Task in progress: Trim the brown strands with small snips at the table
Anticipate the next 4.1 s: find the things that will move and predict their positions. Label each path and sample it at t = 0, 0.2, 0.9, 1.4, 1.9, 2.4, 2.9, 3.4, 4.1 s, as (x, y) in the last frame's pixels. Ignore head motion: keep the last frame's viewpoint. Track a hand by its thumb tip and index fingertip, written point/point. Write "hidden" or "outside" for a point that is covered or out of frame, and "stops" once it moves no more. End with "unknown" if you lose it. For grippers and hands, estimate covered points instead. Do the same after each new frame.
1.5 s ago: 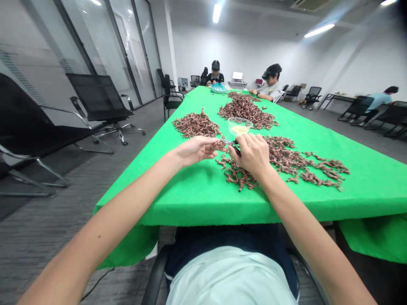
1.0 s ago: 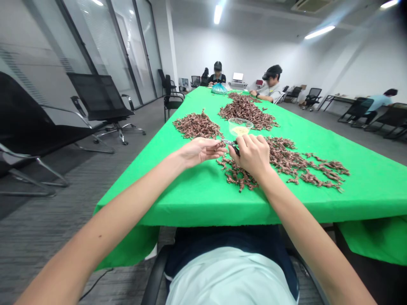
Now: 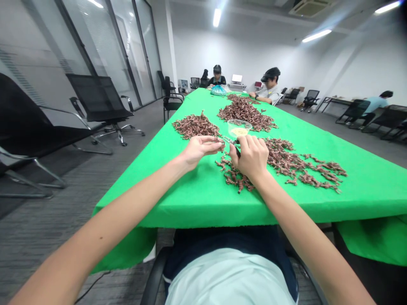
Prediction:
small black-handled snips: (233, 144) (239, 142) (243, 140) (244, 141) (247, 141) (250, 139) (250, 138) (243, 141) (238, 144)
brown knotted strand: (221, 142) (220, 140) (220, 135) (216, 155) (201, 122) hidden hidden hidden hidden
brown knotted strand: hidden hidden hidden hidden (224, 162) (226, 161) (227, 154) (228, 135) (227, 139)
left hand: (224, 145)/(222, 142) (223, 144)/(222, 139) (223, 138)/(226, 139) (224, 156)/(220, 157) (205, 120)/(202, 118) (230, 161)/(221, 160) (233, 154)/(228, 149) (226, 134)/(222, 130) (228, 135)/(223, 133)
right hand: (230, 146)/(236, 145) (235, 143)/(239, 143) (240, 138)/(240, 149) (240, 138)/(241, 149) (243, 137)/(244, 149) (248, 134)/(247, 148) (247, 134)/(247, 148) (239, 140)/(238, 145) (233, 143)/(235, 148)

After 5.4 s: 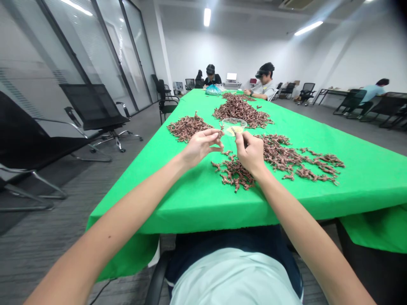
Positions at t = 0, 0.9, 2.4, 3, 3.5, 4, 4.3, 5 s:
small black-handled snips: (242, 139) (233, 142) (233, 150) (233, 150) (234, 150) (233, 151) (233, 153) (234, 149)
brown knotted strand: (220, 137) (214, 141) (217, 147) stops
left hand: (220, 136)/(222, 135) (210, 132)/(213, 141) (220, 141)/(214, 151) (220, 140)/(217, 149) (221, 141)/(220, 148) stops
right hand: (237, 134)/(238, 146) (228, 141)/(232, 145) (227, 153)/(235, 150) (227, 153)/(235, 150) (229, 150)/(235, 152) (229, 148)/(238, 163) (230, 146)/(236, 165) (231, 150)/(236, 148)

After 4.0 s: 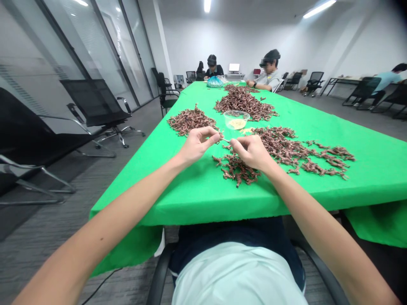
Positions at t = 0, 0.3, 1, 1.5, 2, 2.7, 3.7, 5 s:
left hand: (223, 137)/(222, 141) (223, 137)/(224, 139) (222, 136)/(223, 142) (222, 136)/(222, 143) (224, 140)/(223, 142) (222, 142)/(223, 137) (225, 145)/(220, 137) (226, 149)/(219, 140)
right hand: (229, 141)/(240, 157) (231, 139)/(237, 159) (232, 144)/(238, 141) (231, 145)/(239, 143) (230, 143)/(236, 150) (233, 141)/(238, 151) (232, 143)/(239, 143) (231, 143)/(238, 144)

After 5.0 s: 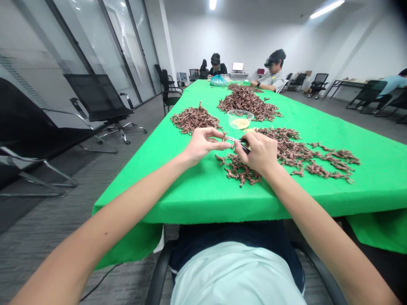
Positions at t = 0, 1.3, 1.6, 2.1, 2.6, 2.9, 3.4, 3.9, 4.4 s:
left hand: (232, 148)/(224, 139) (230, 147)/(227, 139) (230, 149)/(228, 141) (230, 150)/(228, 143) (229, 157)/(230, 144) (230, 151)/(228, 142) (229, 151)/(227, 144) stops
right hand: (236, 143)/(242, 144) (237, 145)/(243, 140) (236, 146)/(243, 142) (234, 147)/(243, 145) (233, 144)/(244, 158) (237, 142)/(241, 144) (234, 149)/(241, 143) stops

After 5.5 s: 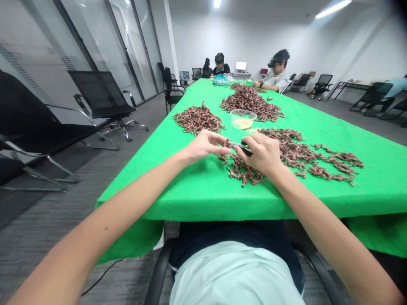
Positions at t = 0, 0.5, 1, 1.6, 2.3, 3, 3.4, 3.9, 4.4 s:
small black-handled snips: (242, 147) (242, 147) (244, 145) (243, 145) (248, 141) (260, 131) (260, 129) (244, 123) (247, 131)
brown knotted strand: hidden hidden hidden hidden (236, 146) (236, 146) (235, 146) (228, 134) (230, 140)
left hand: (232, 154)/(231, 148) (232, 155)/(232, 145) (228, 145)/(230, 136) (225, 146)/(225, 139) (210, 108)/(199, 92) (228, 146)/(225, 145) (235, 150)/(233, 147) (229, 143)/(225, 140) (231, 149)/(228, 143)
right hand: (236, 148)/(243, 147) (236, 146)/(242, 148) (239, 143)/(243, 143) (237, 144)/(241, 144) (242, 138)/(246, 141) (259, 127)/(254, 135) (266, 125)/(253, 136) (235, 125)/(239, 130) (234, 137)/(236, 137)

